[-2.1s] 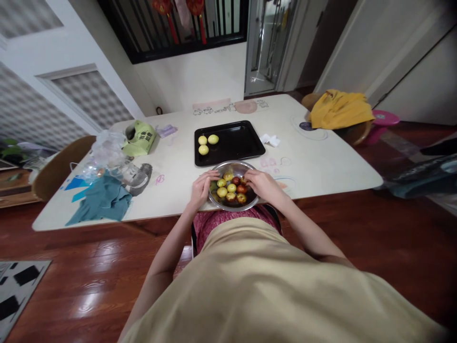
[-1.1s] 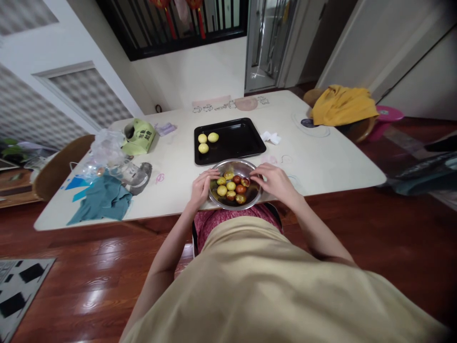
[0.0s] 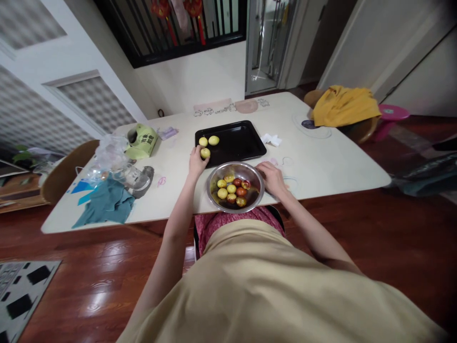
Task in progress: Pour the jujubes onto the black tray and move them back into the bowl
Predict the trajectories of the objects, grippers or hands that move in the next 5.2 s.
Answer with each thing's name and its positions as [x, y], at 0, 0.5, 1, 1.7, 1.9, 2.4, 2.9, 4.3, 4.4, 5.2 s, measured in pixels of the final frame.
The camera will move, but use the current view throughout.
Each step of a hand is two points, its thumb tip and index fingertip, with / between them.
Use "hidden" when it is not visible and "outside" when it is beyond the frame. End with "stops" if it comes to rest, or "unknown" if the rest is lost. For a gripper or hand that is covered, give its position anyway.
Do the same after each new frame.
large yellow fruit: [205, 153] [220, 172] [226, 181] stops
large yellow fruit: [214, 140] [214, 140] [214, 140] [214, 140] [214, 140] [213, 140] [223, 142] [238, 178] stops
left hand: [208, 156]/[205, 149] [222, 179]/[222, 167] [229, 189]/[232, 177] [210, 173]/[217, 171] [209, 179]/[221, 176] [219, 196]/[227, 185] [219, 191]/[231, 180] [220, 190]/[231, 180] [220, 190]/[231, 180] [210, 176]/[216, 166]
right hand: [257, 172]/[252, 175] [257, 172]/[253, 176] [256, 173]/[253, 176] [258, 163]/[255, 166] [245, 153]/[241, 154] [216, 146]/[211, 137] [224, 148]/[221, 140] [240, 183]/[235, 173] [238, 183]/[233, 173] [243, 183]/[240, 171]

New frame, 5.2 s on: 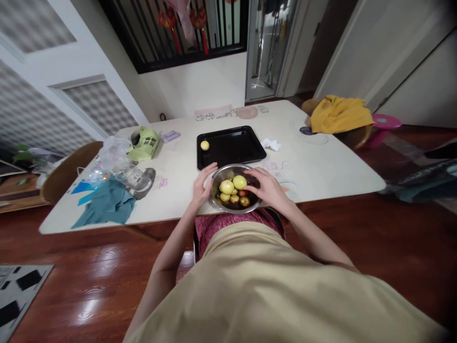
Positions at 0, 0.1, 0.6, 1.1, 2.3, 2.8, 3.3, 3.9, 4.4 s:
large yellow fruit: [205, 146] [205, 146] [205, 146] [207, 148] [239, 192] stops
left hand: [212, 178]/[218, 168] [207, 165]/[209, 155] [203, 152]/[210, 143] [206, 155]/[208, 147] [247, 196]/[240, 187] [243, 195]/[237, 182] [211, 178]/[217, 176] [211, 178]/[220, 178] [211, 178]/[221, 181]
right hand: [244, 186]/[241, 174] [247, 181]/[245, 173] [253, 176]/[248, 176] [253, 177]/[247, 177] [246, 181]/[243, 178] [246, 180]/[243, 178] [254, 172]/[250, 175] [252, 173]/[249, 177] [253, 174]/[250, 172]

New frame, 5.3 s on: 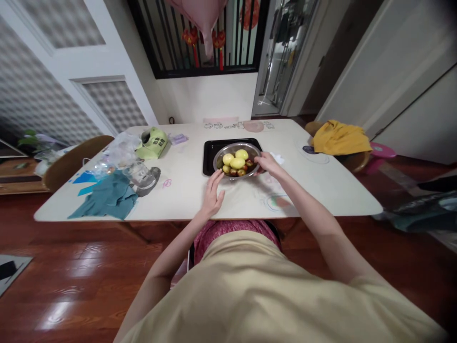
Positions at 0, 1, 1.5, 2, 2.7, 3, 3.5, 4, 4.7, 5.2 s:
steel bowl: [237, 161] [233, 149] [239, 148] [246, 150] [257, 153] [242, 195] stops
large yellow fruit: [228, 159] [221, 158] [211, 162] stops
large yellow fruit: [241, 154] [228, 150] [223, 158] stops
large yellow fruit: [238, 163] [226, 161] [218, 167] stops
mottled yellow-brown jujube: hidden hidden hidden hidden hidden [247, 161] [248, 160] [247, 168] [243, 188] [249, 194]
left hand: [224, 191]/[224, 174] [236, 196]/[238, 186] [237, 196]/[238, 186] [237, 196]/[238, 186] [226, 187]/[227, 174] [213, 189]/[224, 178] [215, 191]/[228, 186] [216, 191]/[229, 188] [216, 191]/[229, 188] [213, 189]/[226, 186]
right hand: [252, 163]/[249, 162] [242, 140]/[242, 138] [242, 139]/[242, 134] unknown

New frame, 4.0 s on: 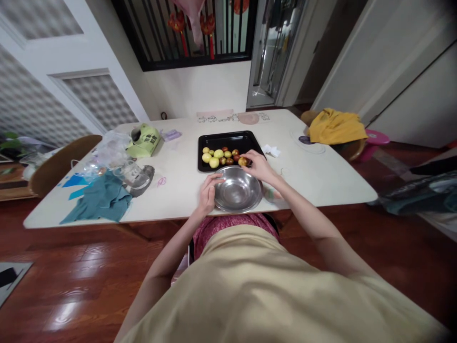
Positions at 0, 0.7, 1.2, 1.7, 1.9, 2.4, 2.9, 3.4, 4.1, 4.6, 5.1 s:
mottled yellow-brown jujube: [243, 162] [239, 183] [243, 191] [243, 191] [243, 191] [243, 191] [243, 191] [243, 191] [250, 192] [246, 193] [244, 193]
yellowish jujube: [206, 151] [206, 151] [206, 151] [206, 151] [205, 149] [204, 147] [222, 170] [234, 196] [238, 200] stops
left hand: [212, 188]/[226, 183] [212, 187]/[225, 183] [209, 186]/[222, 181] [201, 154]/[207, 150] [203, 151]/[209, 149] [203, 150]/[207, 145] [222, 174]/[225, 166] [233, 200]/[238, 197] [234, 199]/[239, 198] [235, 197]/[235, 193] [224, 159]/[231, 158]
right hand: [243, 167]/[238, 159] [238, 189]/[232, 182] [247, 183]/[243, 181] [253, 187]/[245, 186] [253, 187]/[244, 187] [253, 186]/[244, 187] [253, 186]/[244, 189] [251, 189]/[242, 191] [249, 197]/[240, 194] [248, 200]/[239, 196] [251, 197]/[241, 195]

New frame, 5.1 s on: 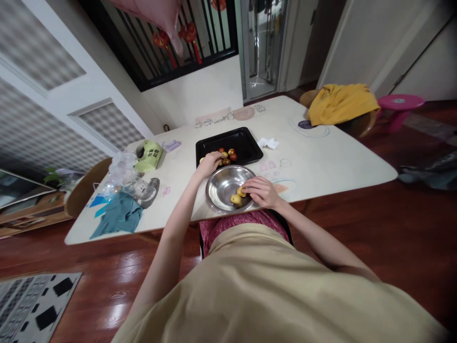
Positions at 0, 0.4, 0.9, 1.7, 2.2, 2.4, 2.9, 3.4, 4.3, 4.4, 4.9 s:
dark speckled jujube: [226, 161] [226, 161] [224, 159] [234, 183] [237, 184] stops
left hand: [221, 161]/[228, 159] [226, 166]/[232, 162] [224, 163]/[228, 157] [234, 187]/[239, 183] [235, 190]/[240, 185] [236, 189]/[238, 184] [234, 189]/[239, 181] [229, 177]/[235, 169] [233, 160]/[238, 159] [233, 160]/[237, 160] [227, 166]/[231, 160]

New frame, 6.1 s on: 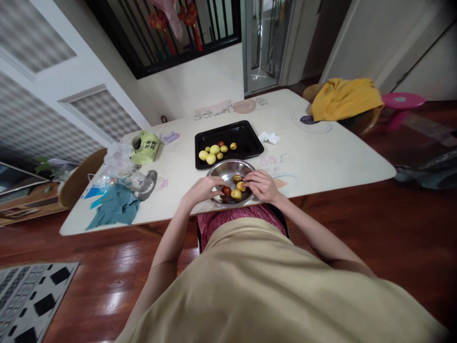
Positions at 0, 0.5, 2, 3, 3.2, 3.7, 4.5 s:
mottled yellow-brown jujube: [220, 156] [220, 156] [232, 183] stops
left hand: [224, 193]/[230, 189] [217, 161]/[224, 161] [232, 189]/[237, 182] [234, 187]/[236, 183] [229, 182]/[231, 179] [215, 181]/[222, 183] [215, 182]/[224, 185]
right hand: [248, 186]/[243, 188] [248, 186]/[243, 188] [249, 185]/[243, 188] [248, 186]/[242, 188] [253, 181]/[244, 185] [243, 146]/[240, 145] [238, 154]/[233, 151]

